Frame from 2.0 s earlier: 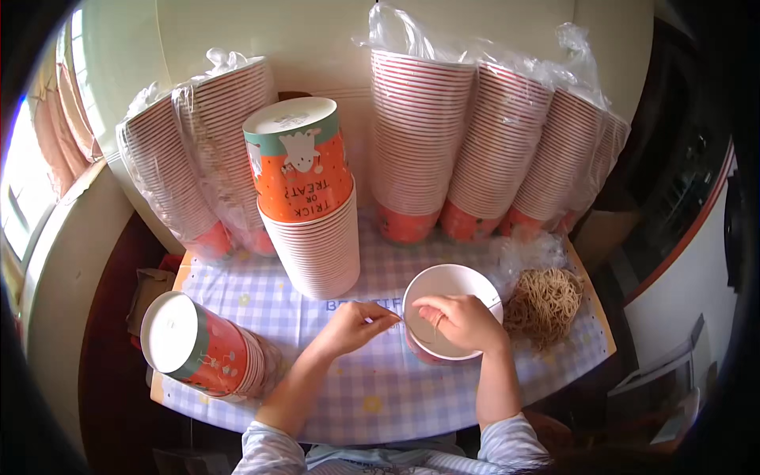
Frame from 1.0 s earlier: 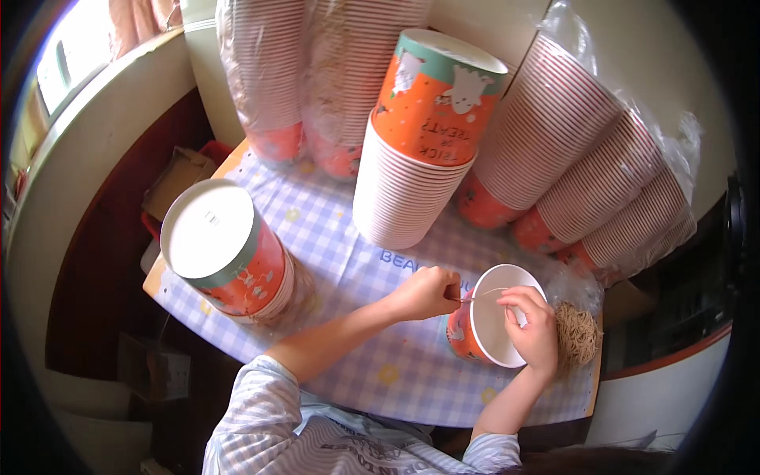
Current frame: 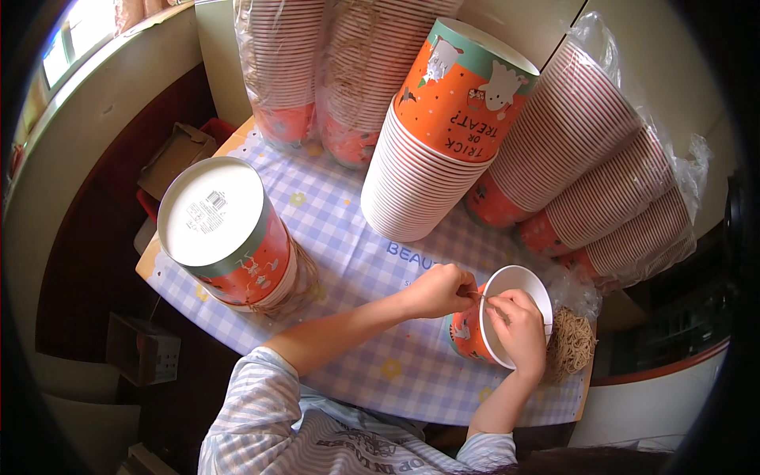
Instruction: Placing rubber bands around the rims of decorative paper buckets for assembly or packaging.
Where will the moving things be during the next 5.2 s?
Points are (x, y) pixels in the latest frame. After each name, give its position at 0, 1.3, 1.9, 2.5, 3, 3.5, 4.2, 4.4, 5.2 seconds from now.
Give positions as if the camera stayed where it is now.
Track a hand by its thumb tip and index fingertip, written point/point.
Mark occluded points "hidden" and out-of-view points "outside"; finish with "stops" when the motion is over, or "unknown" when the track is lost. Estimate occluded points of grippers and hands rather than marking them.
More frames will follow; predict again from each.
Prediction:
orange Halloween paper bucket: (500, 317) (501, 315) (504, 313) (517, 320) (511, 303) (520, 309) (513, 304) stops
tan twine handle: (487, 299) (486, 299) (486, 294) (486, 303) (498, 316) (483, 323) (481, 309) stops
left hand: (469, 303)/(472, 296) (470, 305)/(470, 297) (475, 298)/(468, 294) (472, 313)/(474, 304) (470, 313)/(465, 312) (480, 334)/(483, 324) (470, 298)/(470, 300) (470, 300)/(471, 300) (471, 306)/(479, 299)
right hand: (491, 312)/(492, 301) (487, 312)/(487, 303) (493, 303)/(495, 302) (488, 317)/(490, 314) (524, 317)/(529, 314) (505, 314)/(508, 312) (482, 318)/(487, 308) (484, 317)/(486, 310) (493, 314)/(495, 310)

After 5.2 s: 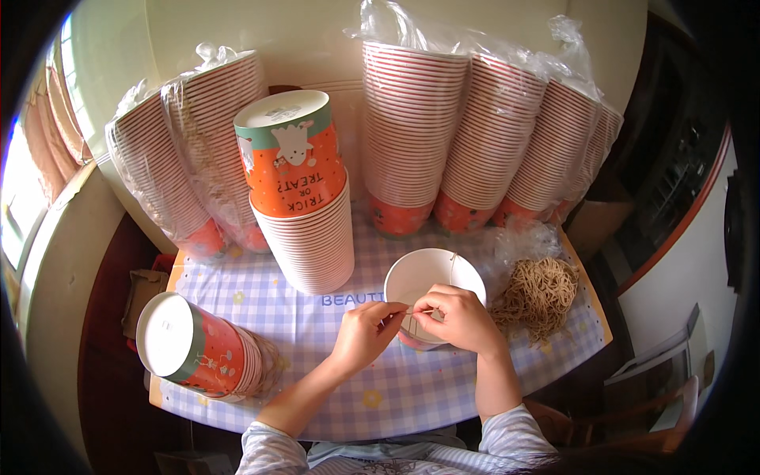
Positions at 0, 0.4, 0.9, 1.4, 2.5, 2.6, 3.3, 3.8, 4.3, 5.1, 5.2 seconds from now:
left hand: (401, 317)/(405, 307) (408, 316)/(415, 318) (414, 319)/(416, 322) (412, 317)/(416, 320) (410, 316)/(417, 317) (410, 317)/(417, 315) (407, 317)/(406, 319) (404, 313)/(403, 317) (403, 312)/(410, 317) stops

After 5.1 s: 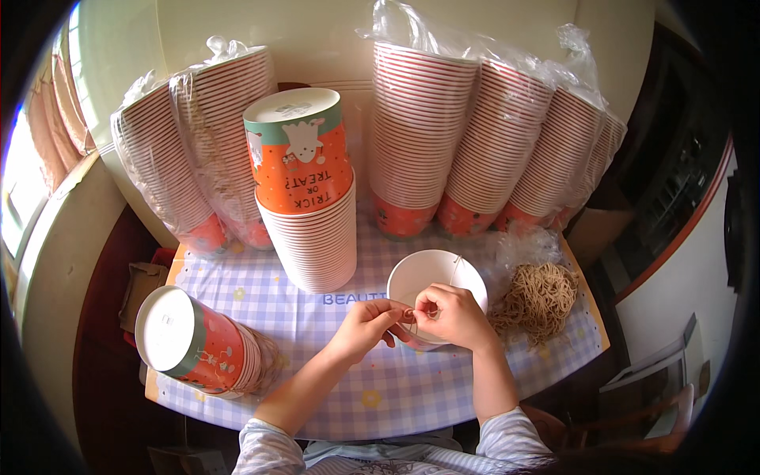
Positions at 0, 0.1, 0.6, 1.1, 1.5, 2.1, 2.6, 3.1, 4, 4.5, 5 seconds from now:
left hand: (402, 309)/(412, 313) (401, 310)/(412, 312) (407, 314)/(411, 314) (400, 311)/(403, 311) (402, 312)/(403, 311) (404, 314)/(405, 312) (417, 328)/(416, 331) (407, 315)/(407, 314) (401, 315)/(401, 314) (392, 308)/(385, 301) (409, 321)/(408, 316)

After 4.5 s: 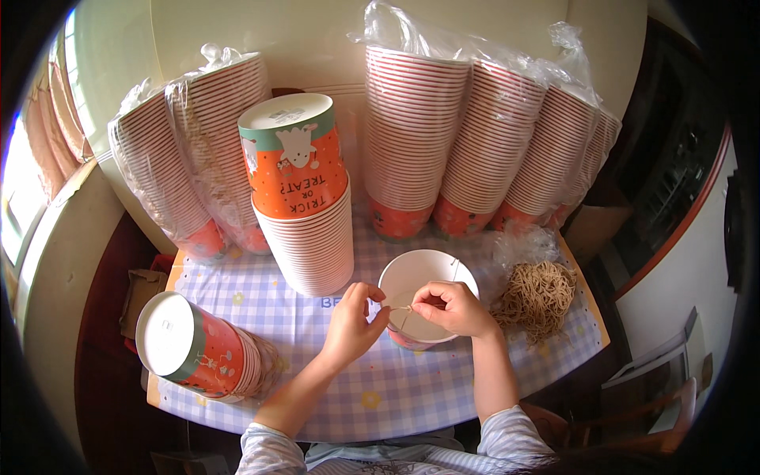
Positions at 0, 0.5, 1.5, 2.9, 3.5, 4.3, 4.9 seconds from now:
left hand: (389, 310)/(383, 303) (407, 322)/(405, 317) (399, 315)/(400, 309) (393, 311)/(391, 310) (395, 315)/(393, 313) (385, 330)/(388, 326) (399, 335)/(394, 324)
right hand: (416, 309)/(416, 308) (417, 309)/(416, 308) (412, 312)/(412, 309) (411, 322)/(411, 319) (403, 322)/(403, 315) (412, 316)/(411, 308) (421, 322)/(418, 319)

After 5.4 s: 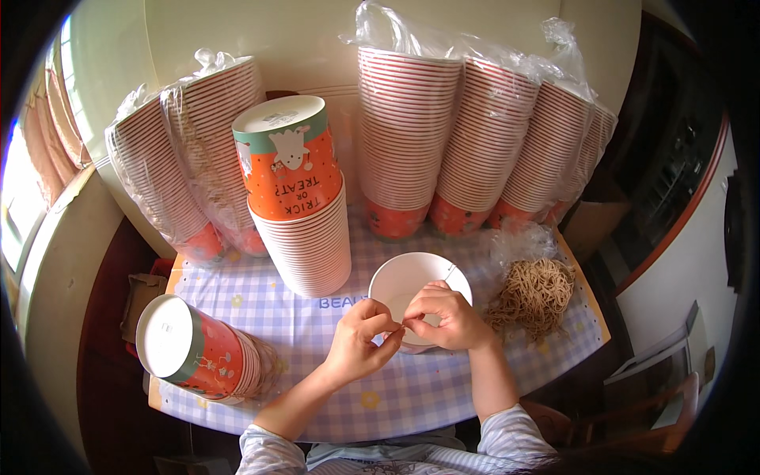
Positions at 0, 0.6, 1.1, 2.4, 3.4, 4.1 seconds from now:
tan twine handle: (403, 324) (410, 313) (402, 319) (407, 353) (417, 360) (439, 351)
left hand: (400, 334)/(395, 331) (395, 332)/(392, 330) (388, 323)/(391, 317) (382, 351)/(383, 344) (395, 359)/(402, 355) (389, 355)/(395, 354)
right hand: (411, 324)/(411, 324) (424, 305)/(430, 305) (414, 323)/(421, 321) (417, 362)/(420, 355) (403, 374)/(404, 373) (400, 376)/(402, 380)

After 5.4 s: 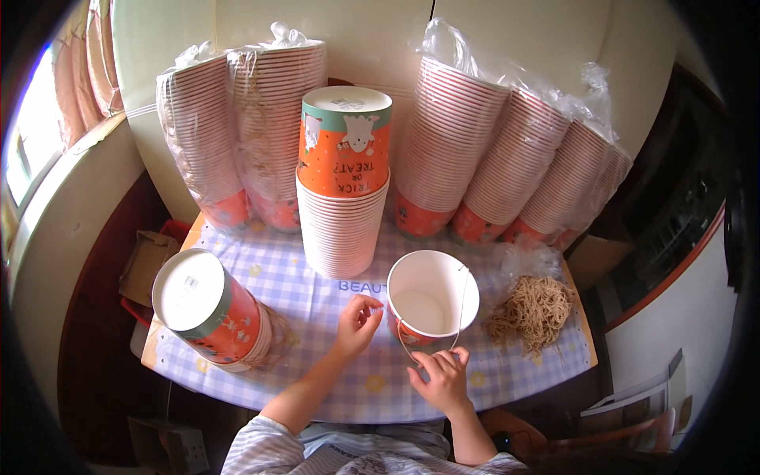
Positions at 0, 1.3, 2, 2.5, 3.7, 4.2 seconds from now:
orange Halloween paper bucket: (431, 298) (431, 296) (378, 326) (178, 255) (236, 249) (240, 246)
tan twine handle: (439, 354) (435, 327) (406, 265) hidden hidden hidden
left hand: (380, 315)/(380, 307) (378, 303)/(373, 285) (293, 320)/(294, 268) (143, 298)/(156, 303) (204, 289)/(210, 283) (202, 283)/(208, 281)
right hand: (412, 367)/(418, 362) (464, 327)/(463, 312) (444, 279)/(433, 278) (230, 260)/(229, 242) (262, 289)/(272, 238) (259, 288)/(277, 238)

